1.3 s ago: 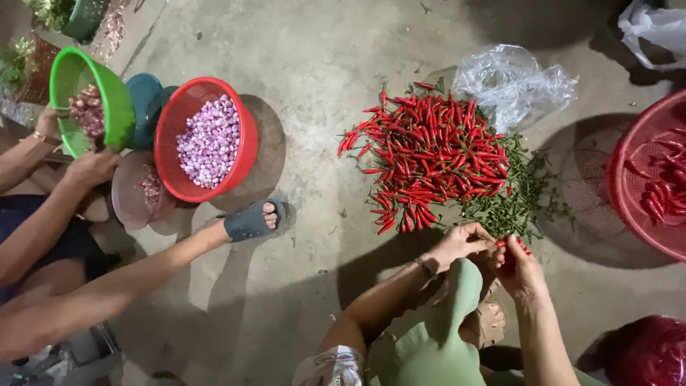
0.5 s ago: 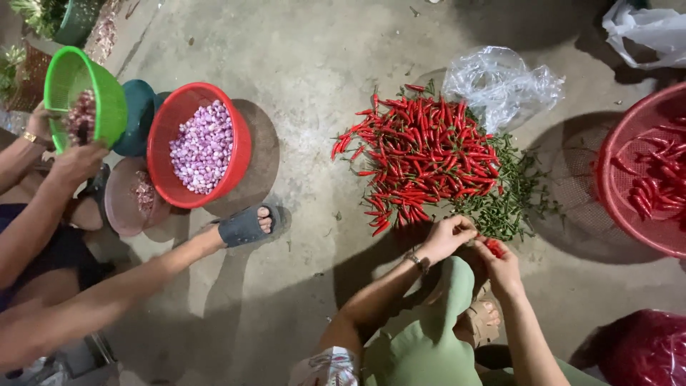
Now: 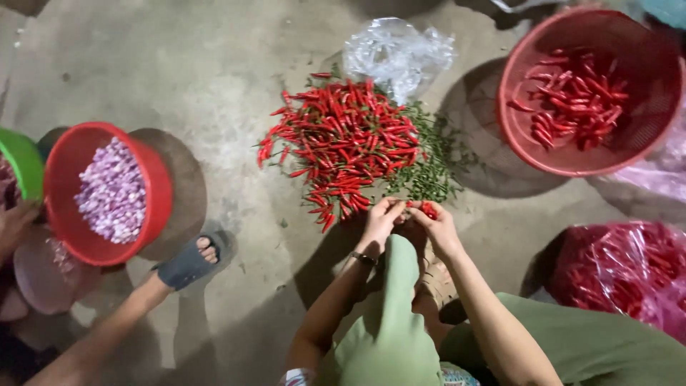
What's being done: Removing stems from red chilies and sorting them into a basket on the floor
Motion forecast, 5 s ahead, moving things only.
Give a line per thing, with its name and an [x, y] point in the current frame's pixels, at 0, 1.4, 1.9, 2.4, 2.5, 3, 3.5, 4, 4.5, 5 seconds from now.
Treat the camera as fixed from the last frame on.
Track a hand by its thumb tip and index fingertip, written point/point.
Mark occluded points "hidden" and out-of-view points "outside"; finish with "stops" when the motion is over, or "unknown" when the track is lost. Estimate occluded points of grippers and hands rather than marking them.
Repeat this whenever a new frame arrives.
handful of destemmed red chilies: [427, 210] [411, 231] [424, 217] [426, 217] [427, 216] [422, 221] [427, 214] [425, 216] [443, 210] [424, 216]
left hand: [403, 200]/[404, 202] [388, 224]/[391, 224] [378, 202]/[371, 196] [376, 206]/[374, 202] [382, 208]/[381, 205] [411, 237]/[410, 238] [396, 216]/[392, 211] [405, 225]/[402, 230] [387, 213]/[377, 208] [388, 206]/[386, 199]
right hand: [408, 210]/[412, 202] [394, 240]/[400, 244] [407, 221]/[407, 216] [407, 218]/[410, 212] [408, 216]/[411, 210] [411, 212]/[415, 224] [410, 214]/[416, 211] [410, 212]/[417, 215] [430, 200]/[431, 203] [406, 216]/[410, 209]

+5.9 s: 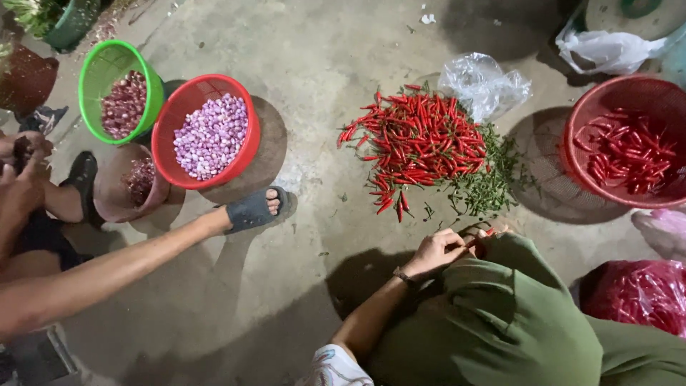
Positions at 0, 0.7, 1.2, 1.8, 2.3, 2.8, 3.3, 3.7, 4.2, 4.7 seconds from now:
handful of destemmed red chilies: [485, 236] [468, 243] [455, 227] [465, 242] [453, 243] [487, 245] outside hidden hidden hidden
left hand: [462, 250]/[464, 245] [394, 213]/[381, 213] [430, 234]/[434, 228] [431, 237]/[433, 236] [433, 226]/[430, 223] [450, 257]/[450, 258] [384, 211]/[383, 203] [400, 220]/[402, 211] [414, 229]/[412, 226] [427, 223]/[424, 228]
right hand: [460, 225]/[467, 229] [455, 229]/[470, 229] [431, 227]/[436, 220] [461, 217]/[451, 237] [442, 226]/[438, 231] [487, 224]/[479, 235] [613, 188]/[623, 215] [449, 224]/[449, 218] [442, 234]/[444, 226] [427, 238]/[435, 228]

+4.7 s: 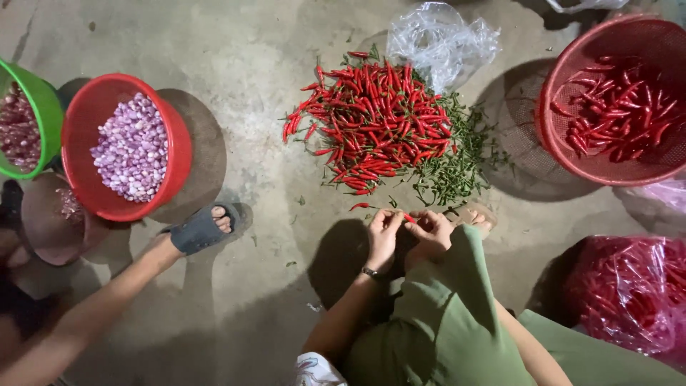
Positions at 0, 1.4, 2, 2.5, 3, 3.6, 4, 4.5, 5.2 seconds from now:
handful of destemmed red chilies: [411, 219] [413, 225] [426, 225] [415, 220] [417, 224] [413, 222] [420, 229] [426, 221] [422, 220]
left hand: [403, 212]/[400, 216] [403, 235]/[401, 235] [378, 190]/[375, 184] [403, 221]/[403, 218] [391, 222]/[392, 227] [396, 204]/[395, 203] [417, 253]/[420, 248] [376, 214]/[376, 210] [409, 235]/[409, 238]
right hand: [404, 227]/[411, 216] [411, 213]/[411, 221] [432, 201]/[423, 213] [417, 209]/[416, 209] [404, 220]/[409, 217] [407, 214]/[409, 218] [423, 212]/[425, 229] [412, 217]/[414, 216] [407, 220]/[410, 224]

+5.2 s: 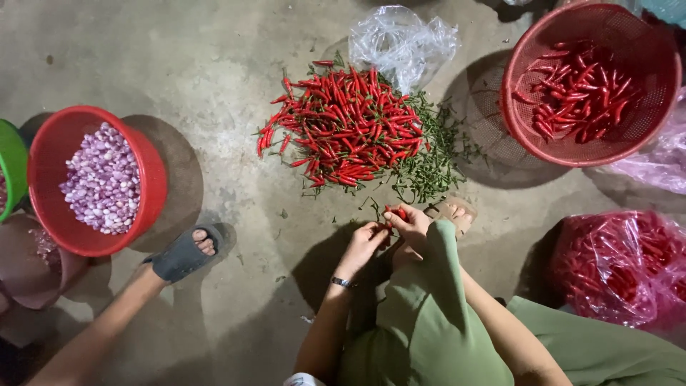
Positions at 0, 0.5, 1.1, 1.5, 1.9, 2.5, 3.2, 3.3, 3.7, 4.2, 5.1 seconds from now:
clear plastic bag: [402, 46] [402, 46] [402, 46] [402, 46] [402, 46] [397, 82] outside stops
pile of red chilies with stems: [345, 125] [345, 125] [345, 125] [345, 125] [345, 125] [339, 150] [338, 177] [334, 177] [337, 180] [343, 186] [349, 174]
handful of destemmed red chilies: [399, 214] [401, 218] [406, 208] [402, 216] [487, 171] hidden hidden hidden hidden hidden hidden
left hand: [387, 231]/[388, 234] [382, 211]/[383, 215] [389, 213]/[385, 214] [381, 219]/[382, 224] [378, 188]/[380, 195] [368, 156]/[361, 146] [305, 118]/[297, 101] [313, 136]/[312, 118] [259, 137]/[251, 130] [281, 128]/[273, 132] [349, 122]/[343, 116]
right hand: [384, 216]/[388, 220] [400, 201]/[399, 205] [392, 217]/[399, 212] [392, 223]/[392, 227] [487, 183]/[483, 181] [390, 118]/[390, 113] [373, 116]/[368, 94] [356, 144]/[350, 121] [349, 198]/[341, 181] [393, 183]/[388, 167] [414, 185]/[409, 175]

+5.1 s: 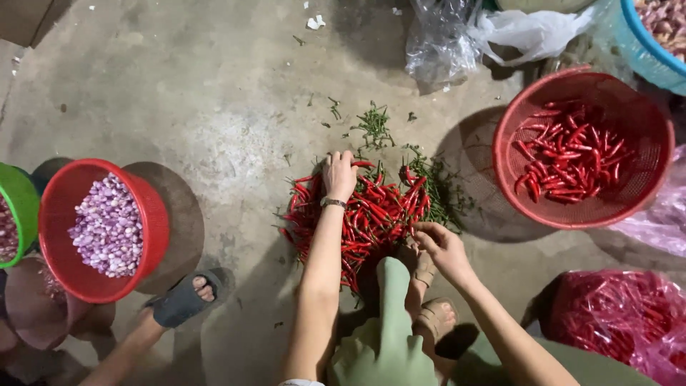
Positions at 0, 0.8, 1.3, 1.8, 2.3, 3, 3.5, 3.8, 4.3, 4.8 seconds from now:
pile of red chilies with stems: [356, 220] [378, 225] stops
handful of destemmed red chilies: hidden [462, 232] [460, 227] [467, 237] [460, 226] [460, 227] [461, 232] [449, 234] [452, 229] [437, 235]
left hand: [357, 168]/[351, 162] [449, 225]/[450, 228] [422, 211]/[420, 216] [444, 188]/[443, 180] [435, 234]/[436, 229] [442, 243]/[436, 245] [385, 180]/[389, 175] [410, 221]/[416, 221] [407, 224]/[414, 221] [380, 206]/[385, 203]
right hand: [418, 235]/[414, 224] [471, 215]/[458, 225] [445, 227]/[446, 221] [476, 218]/[467, 224] [451, 222]/[446, 220] [443, 223]/[444, 233] [446, 231]/[443, 227] [432, 230]/[433, 216] [445, 223]/[443, 230] [419, 234]/[421, 225]

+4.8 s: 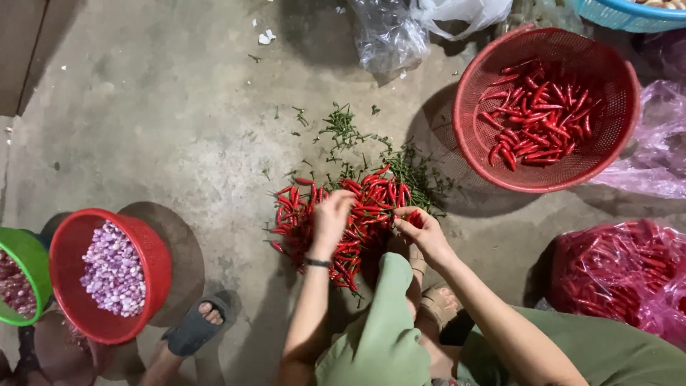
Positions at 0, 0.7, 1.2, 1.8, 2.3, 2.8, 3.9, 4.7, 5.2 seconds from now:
handful of destemmed red chilies: [412, 219] [422, 222] [408, 223] [421, 215] [426, 219] [418, 216] [418, 221] [413, 229] [403, 229]
left hand: [351, 200]/[355, 197] [378, 183]/[380, 176] [395, 227]/[395, 216] [397, 231]/[398, 230] [362, 186]/[365, 188] [391, 225]/[392, 218] [359, 197]/[361, 190] [300, 182]/[295, 173] [341, 204]/[345, 198]
right hand: [393, 222]/[395, 213] [406, 223]/[403, 217] [399, 235]/[396, 227] [406, 217]/[406, 214] [427, 200]/[419, 206] [402, 214]/[402, 203] [396, 219]/[398, 214] [406, 218]/[402, 217] [389, 233]/[384, 230]

